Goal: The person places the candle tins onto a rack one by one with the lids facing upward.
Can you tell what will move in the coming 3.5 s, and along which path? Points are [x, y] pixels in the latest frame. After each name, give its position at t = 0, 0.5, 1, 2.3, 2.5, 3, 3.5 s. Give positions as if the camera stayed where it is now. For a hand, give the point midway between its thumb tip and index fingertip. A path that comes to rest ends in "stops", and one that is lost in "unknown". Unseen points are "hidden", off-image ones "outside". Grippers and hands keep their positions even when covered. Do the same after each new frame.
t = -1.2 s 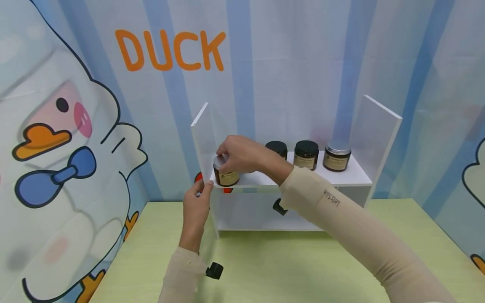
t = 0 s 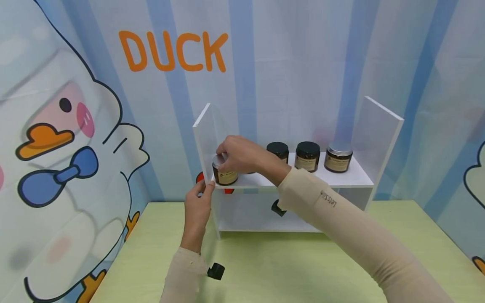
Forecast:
right hand: [223, 165] [222, 165] [223, 165] [234, 157] [242, 160] [258, 173] [272, 190]

